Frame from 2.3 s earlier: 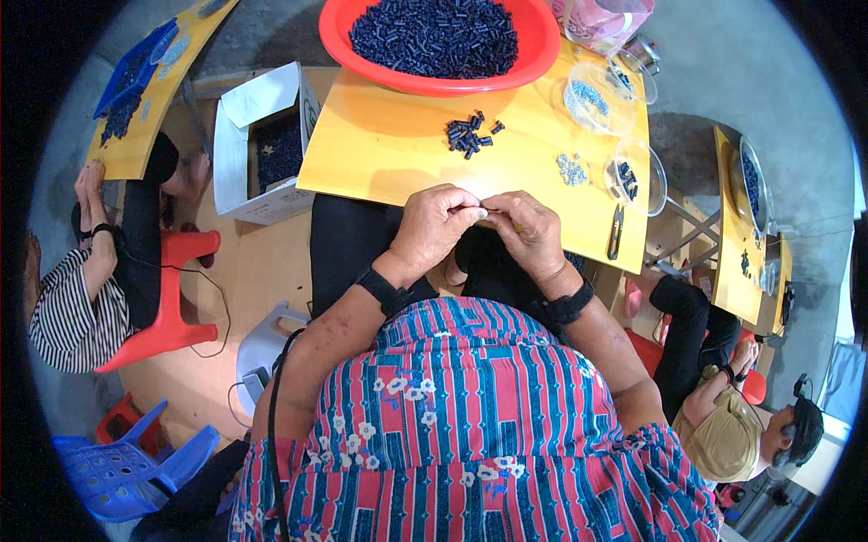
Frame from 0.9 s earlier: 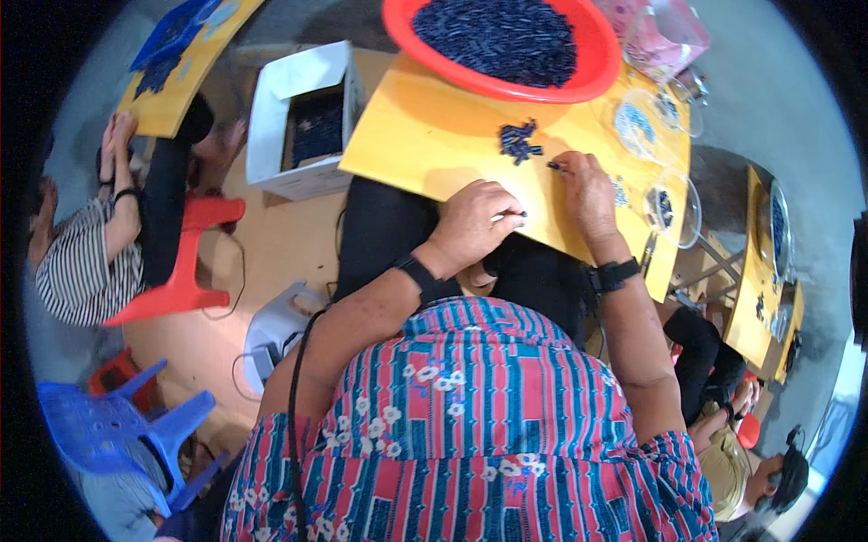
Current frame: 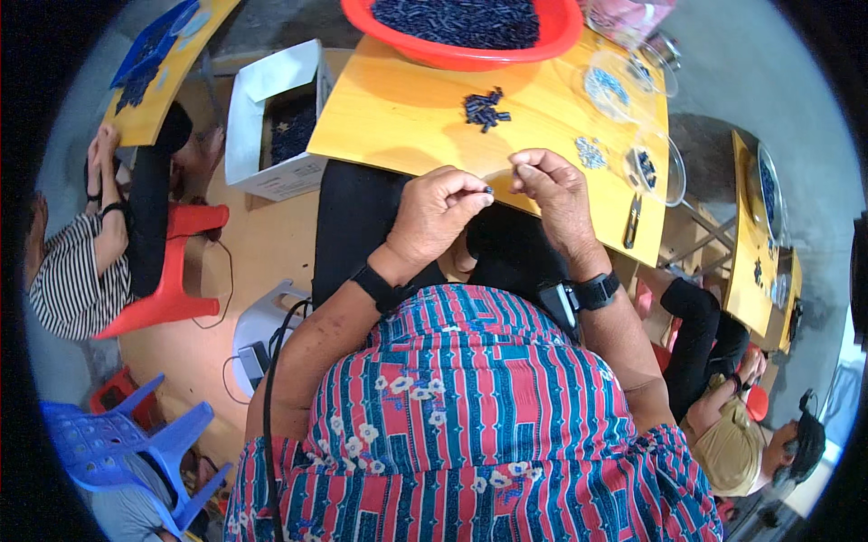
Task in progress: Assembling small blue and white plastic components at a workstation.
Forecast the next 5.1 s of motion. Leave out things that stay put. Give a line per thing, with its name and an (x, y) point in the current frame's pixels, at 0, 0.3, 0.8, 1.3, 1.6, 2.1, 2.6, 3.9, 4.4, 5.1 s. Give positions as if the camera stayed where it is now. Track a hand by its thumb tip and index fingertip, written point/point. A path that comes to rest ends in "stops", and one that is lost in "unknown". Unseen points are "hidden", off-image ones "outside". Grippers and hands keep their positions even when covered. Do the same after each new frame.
small dark blue plastic tube: (488, 191) (505, 192) (502, 192) (503, 191) (495, 196) (505, 192) (513, 197) hidden hidden hidden
left hand: (485, 200)/(481, 195) (496, 201)/(492, 196) (494, 199)/(490, 194) (498, 200)/(492, 194) (496, 202)/(490, 198) (502, 203)/(501, 203) (508, 204)/(510, 206) (496, 195)/(490, 171) (500, 206)/(489, 180) (498, 219)/(494, 192)
right hand: (520, 169)/(511, 161) (515, 186)/(505, 178) (511, 186)/(503, 178) (513, 187)/(507, 179) (505, 199)/(501, 189) (518, 197)/(509, 183) (520, 200)/(514, 189) (453, 178)/(451, 143) (440, 206)/(438, 166) (442, 233)/(439, 177)

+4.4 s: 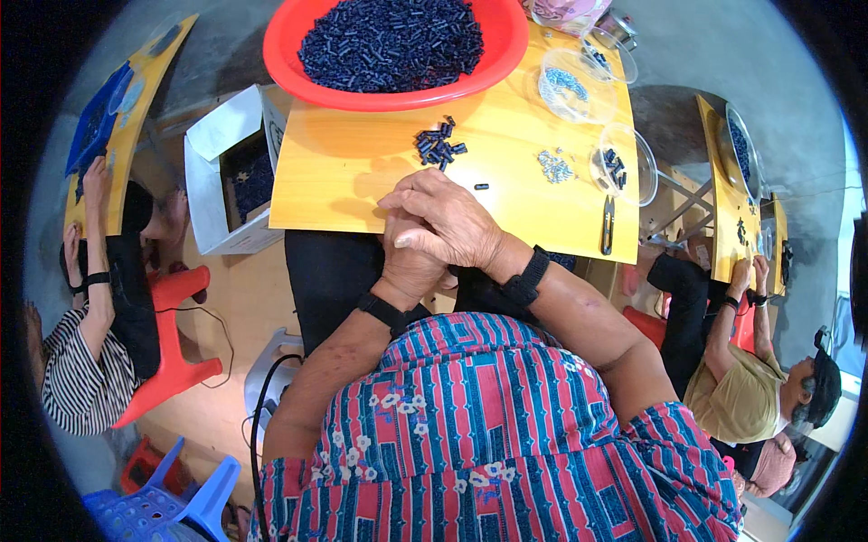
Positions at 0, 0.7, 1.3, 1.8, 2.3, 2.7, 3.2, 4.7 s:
small dark blue plastic tube: (481, 187) (481, 187) (481, 187) (481, 187) (481, 187) (479, 183) (476, 186) (436, 220)
left hand: (459, 227)/(444, 203) (461, 239)/(451, 214) (452, 223)/(451, 216) (446, 221)/(446, 215) (443, 226)/(448, 218) (442, 229)/(447, 224) (443, 229)/(449, 222) (437, 209)/(440, 206)
right hand: (397, 248)/(390, 203) (404, 275)/(393, 214) (492, 177)/(475, 163) (460, 216)/(455, 208) (617, 155)/(621, 144) (489, 179)/(483, 165) (482, 182)/(482, 175) (455, 208)/(449, 197)

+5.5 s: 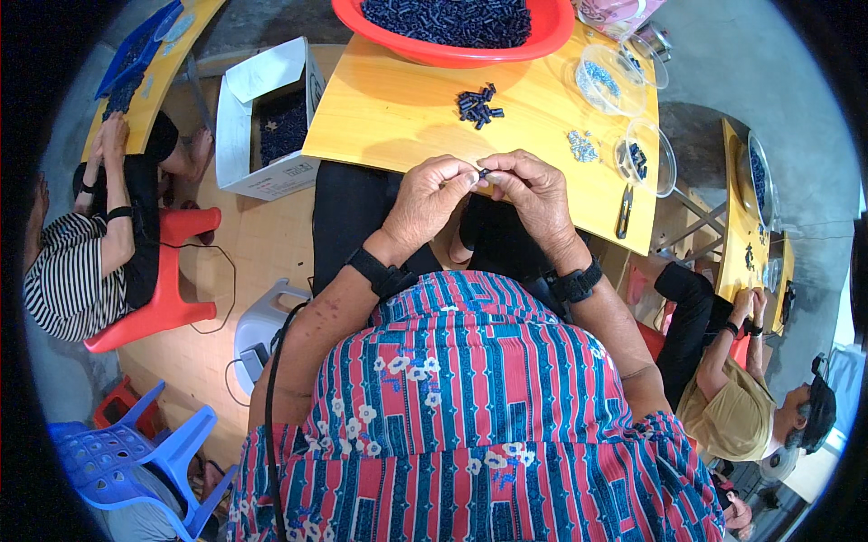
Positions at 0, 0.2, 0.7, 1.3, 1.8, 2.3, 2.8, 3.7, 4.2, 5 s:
small dark blue plastic tube: (484, 173) (484, 176) (484, 164) (484, 177) (482, 173) (483, 199) (479, 201) (490, 218) (491, 217) (493, 210)
short dark plastic piece: hidden hidden hidden (497, 111) (507, 131) (506, 157) stops
left hand: (471, 176)/(474, 181) (471, 178)/(472, 182) (477, 176)/(473, 171) (478, 185)/(475, 180) (475, 183)/(473, 176) (477, 205)/(474, 200) (471, 206)/(470, 201) (480, 224)/(478, 218) (480, 222)/(479, 219) (483, 216)/(482, 213)
right hand: (492, 176)/(482, 166) (489, 177)/(482, 171) (496, 170)/(490, 158) (510, 126)/(509, 119) (509, 133)/(510, 136) (508, 158)/(508, 151) (512, 154)/(506, 145) (594, 167)/(594, 155) (592, 171)/(594, 166) (589, 169)/(586, 168)

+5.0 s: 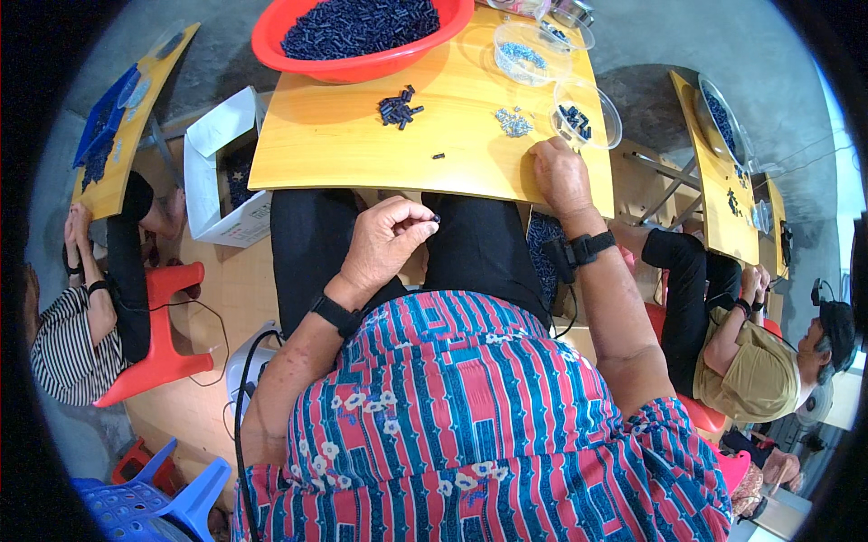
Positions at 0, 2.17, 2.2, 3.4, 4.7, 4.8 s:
small dark blue plastic tube: (435, 218) (427, 207) (427, 206) (418, 200) (422, 201) (417, 194)
left hand: (430, 227)/(429, 224) (424, 217)/(426, 215) (425, 217)/(427, 215) (417, 209)/(416, 209) (419, 214)/(418, 210) (415, 207)/(416, 204)
right hand: (539, 156)/(536, 155) (442, 208)/(433, 203) (443, 208)/(433, 203) (457, 163)/(453, 158) (429, 202)/(425, 199) (427, 200)/(422, 200)

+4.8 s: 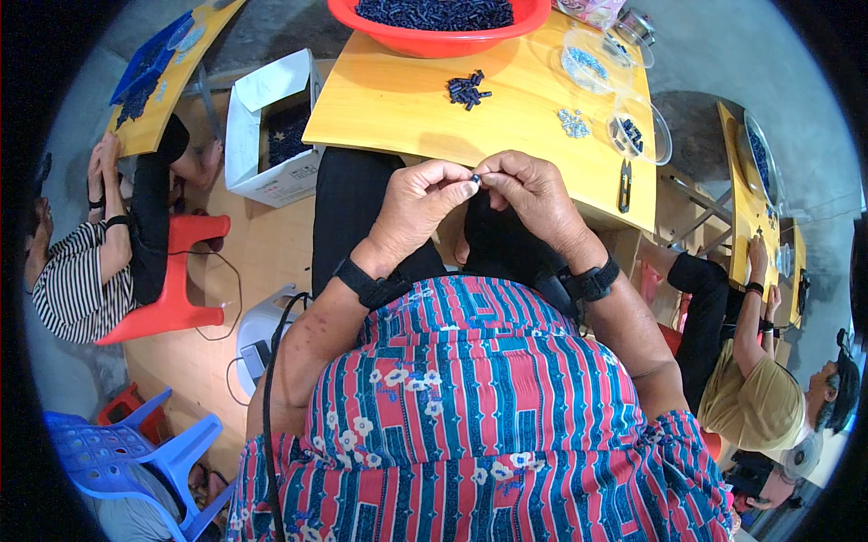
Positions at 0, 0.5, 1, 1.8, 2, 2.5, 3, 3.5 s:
small dark blue plastic tube: (476, 178) (476, 175) (483, 182) (484, 184) (486, 182) (479, 182) (489, 169) (506, 179)
left hand: (473, 190)/(473, 187) (471, 186)/(475, 180) (477, 193)/(479, 186) (480, 193)/(481, 192) (481, 193)/(481, 193) (477, 193)/(479, 192) (486, 174)/(485, 171) (499, 186)/(494, 180)
right hand: (484, 184)/(479, 184) (483, 176)/(475, 172) (496, 169)/(488, 167) (494, 179)/(487, 172) (494, 179)/(490, 172) (490, 186)/(487, 177) (499, 179)/(492, 160) (530, 152)/(519, 129)

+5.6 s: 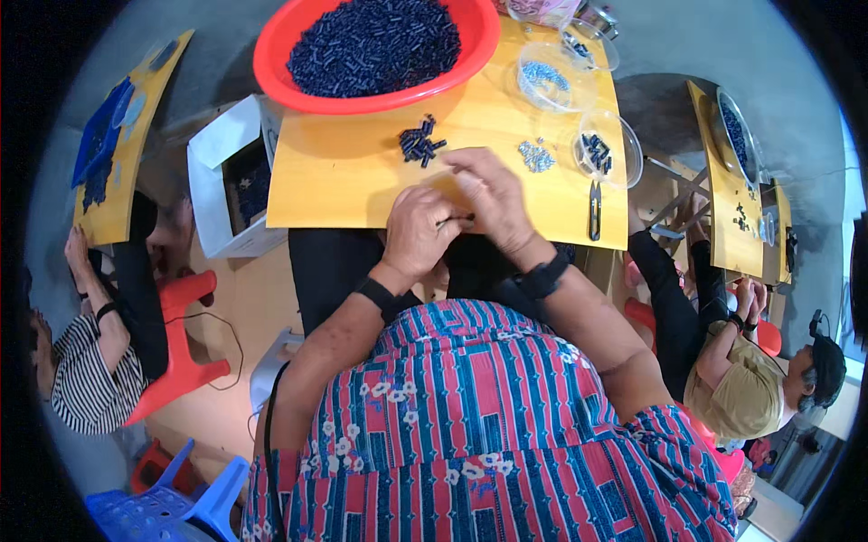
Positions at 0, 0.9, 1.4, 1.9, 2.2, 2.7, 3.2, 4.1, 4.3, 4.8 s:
small dark blue plastic tube: hidden hidden hidden (438, 137) (443, 140) (462, 162) (468, 179) (462, 191) (457, 194) (457, 198)
left hand: (458, 221)/(455, 217) (455, 203)/(450, 203) (455, 204)/(457, 199) (456, 216)/(462, 211) (460, 219)/(465, 215) (458, 216)/(460, 213) (452, 197)/(448, 194) (453, 200)/(451, 195) (452, 204)/(448, 199) (452, 208)/(446, 202)
right hand: (461, 177)/(448, 160) (459, 213)/(459, 190) (575, 153)/(581, 129) (519, 153)/(513, 132) (460, 145)/(447, 130) (469, 164)/(467, 159) (472, 184)/(471, 178) (474, 191)/(465, 185) (470, 196)/(459, 189) (467, 198)/(460, 190)

